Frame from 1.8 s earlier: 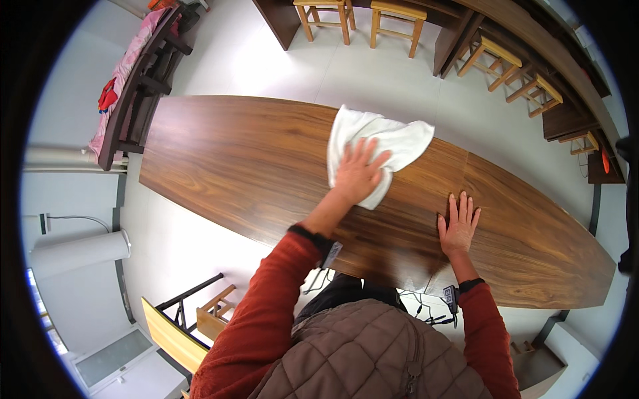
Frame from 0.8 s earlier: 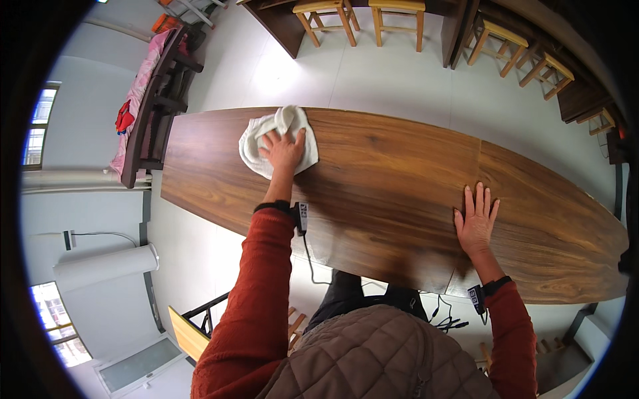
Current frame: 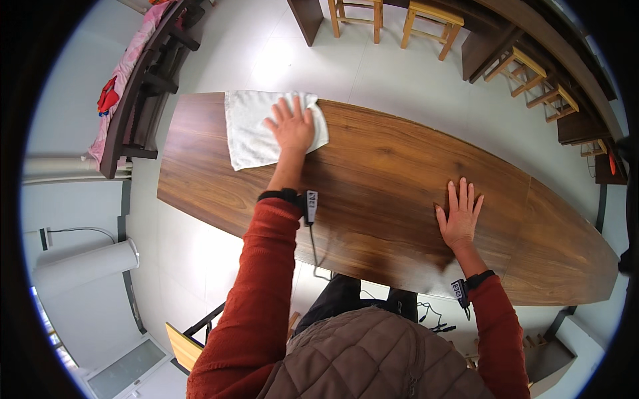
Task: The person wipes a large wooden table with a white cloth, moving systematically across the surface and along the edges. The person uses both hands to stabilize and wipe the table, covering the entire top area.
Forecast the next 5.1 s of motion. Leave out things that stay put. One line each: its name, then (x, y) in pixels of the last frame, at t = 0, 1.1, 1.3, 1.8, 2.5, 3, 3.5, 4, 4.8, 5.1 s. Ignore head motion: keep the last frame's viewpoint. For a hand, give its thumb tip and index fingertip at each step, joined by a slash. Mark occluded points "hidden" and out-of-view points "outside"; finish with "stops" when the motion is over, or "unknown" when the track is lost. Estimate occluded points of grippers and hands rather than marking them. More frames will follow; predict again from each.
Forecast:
white cloth: (270, 127) (298, 129) (246, 122) (261, 123) (229, 121) (212, 120) (202, 106) (213, 105) (196, 137) (181, 191)
left hand: (313, 112)/(300, 97) (312, 148)/(301, 125) (279, 116)/(262, 105) (278, 134)/(268, 115) (245, 134)/(237, 117) (239, 121)/(239, 104) (213, 103)/(208, 94) (207, 92)/(207, 85) (193, 131)/(201, 123) (178, 190)/(186, 183)
right hand: (439, 206)/(453, 182) (437, 205)/(450, 181) (433, 206)/(449, 180) (349, 170)/(364, 144) (362, 175)/(373, 148) (365, 175)/(374, 148) (367, 176)/(376, 149) (348, 170)/(360, 142) (235, 134)/(236, 111) (233, 131)/(235, 109)

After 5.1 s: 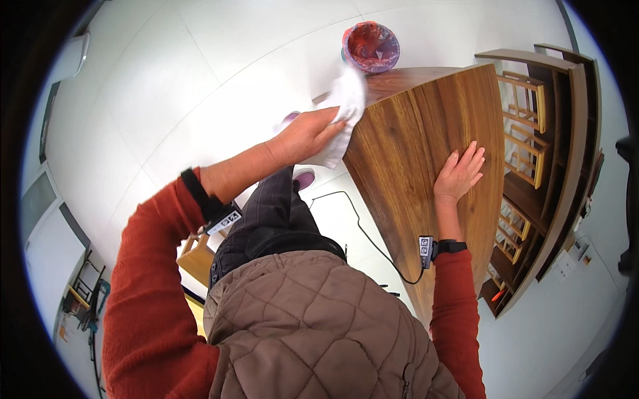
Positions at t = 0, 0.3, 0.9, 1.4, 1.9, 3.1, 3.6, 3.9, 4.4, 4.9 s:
white cloth: (337, 118) (362, 107) (366, 100) (366, 97) (391, 85) (393, 81) (353, 91) (345, 101) (363, 108) (364, 114)
left hand: (345, 122)/(353, 114) (383, 96)/(382, 93) (390, 82)/(398, 97) (394, 98)/(387, 91) (396, 93)/(393, 98) (400, 91)/(408, 83) (365, 94)/(364, 95) (358, 106)/(360, 104) (373, 122)/(374, 113) (375, 131)/(374, 127)
right hand: (454, 152)/(474, 142) (456, 147)/(475, 137) (454, 167)/(475, 155) (451, 172)/(473, 162) (450, 176)/(473, 166) (459, 186)/(484, 179) (458, 197)/(482, 191) (463, 206)/(486, 200) (493, 110)/(506, 103) (478, 85)/(479, 73)

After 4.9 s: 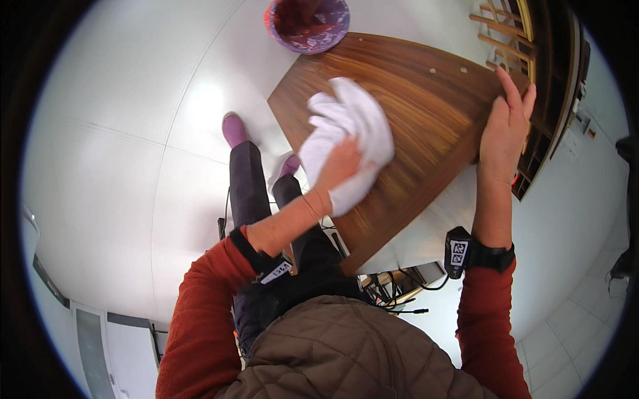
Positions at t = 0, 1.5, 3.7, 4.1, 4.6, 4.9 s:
white cloth: (347, 140) (297, 99) (336, 155) (319, 234) (315, 217) (316, 202)
left hand: (371, 165)/(366, 150) (310, 101)/(306, 103) (345, 173)/(348, 159) (317, 247)/(314, 195) (286, 223)/(294, 187) (305, 206)/(317, 174)
right hand: (504, 98)/(502, 69) (528, 121)/(523, 106) (518, 78)/(523, 57) (464, 252)/(487, 232) (419, 215)/(442, 204) (420, 217)/(441, 206)

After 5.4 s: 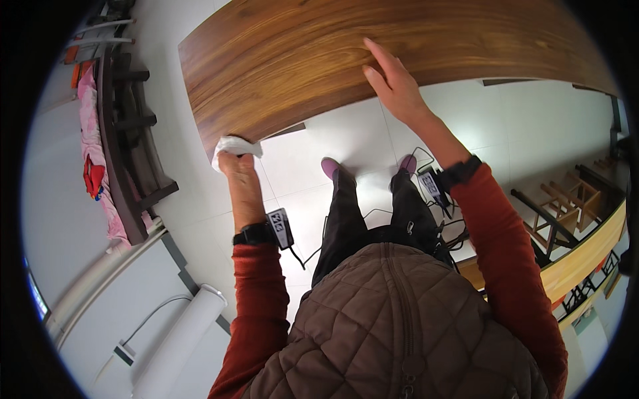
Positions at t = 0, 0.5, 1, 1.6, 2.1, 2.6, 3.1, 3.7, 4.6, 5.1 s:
white cloth: (235, 149) (264, 137) (236, 152) (259, 156) (233, 164) (159, 73) outside (253, 8) outside (224, 30)
left hand: (219, 145)/(226, 129) (229, 134)/(235, 123) (207, 155)/(210, 141) (234, 149)/(241, 136) (218, 159)/(226, 148) (125, 88)/(142, 61) (158, 16)/outside (194, 41)/(212, 33) (183, 6)/(165, 17) (209, 46)/(188, 43)
right hand: (366, 74)/(368, 47) (438, 116)/(439, 97) (418, 112)/(419, 95) (409, 57)/(405, 39) (415, 65)/(410, 44) (413, 74)/(409, 51) (370, 21)/(347, 32) outside outside (257, 8)/(255, 6)

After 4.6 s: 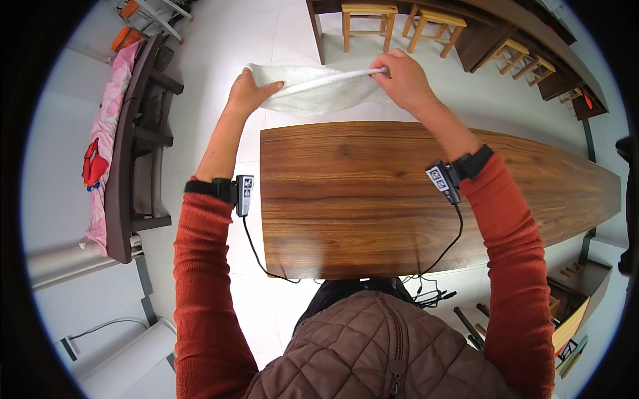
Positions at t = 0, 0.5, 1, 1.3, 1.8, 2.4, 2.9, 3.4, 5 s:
white cloth: (318, 88) (305, 132) (299, 121) (377, 121) (284, 133) (277, 140) (376, 122) (377, 123) hidden
left hand: (282, 84)/(254, 77) (279, 134)/(259, 115) (309, 124)/(298, 125) (364, 128)/(357, 120) (287, 139)/(276, 146) (274, 136)/(265, 147) (379, 126)/(365, 136) (373, 132)/(376, 112) (419, 98)/(423, 90)
right hand: (374, 74)/(376, 72) (348, 134)/(346, 130) (474, 172)/(489, 161) (474, 184)/(487, 171) (478, 190)/(489, 174) (482, 193)/(492, 178) (477, 194)/(489, 177) (463, 187)/(479, 172) (517, 193)/(529, 183)

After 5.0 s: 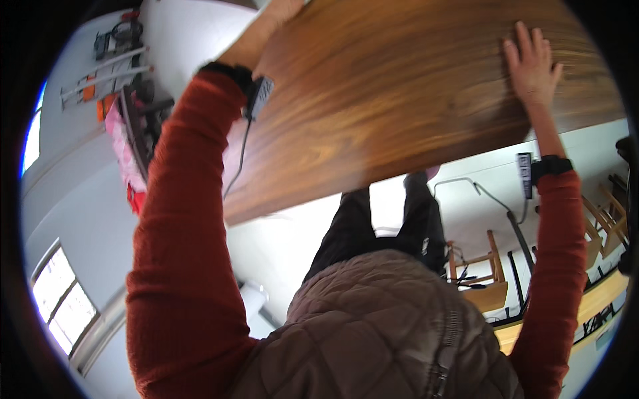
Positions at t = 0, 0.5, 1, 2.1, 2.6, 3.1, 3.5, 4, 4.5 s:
white cloth: hidden hidden (222, 60) outside outside outside hidden outside outside
left hand: outside (243, 26)/(244, 20) (254, 26)/(250, 24) outside outside outside outside outside outside

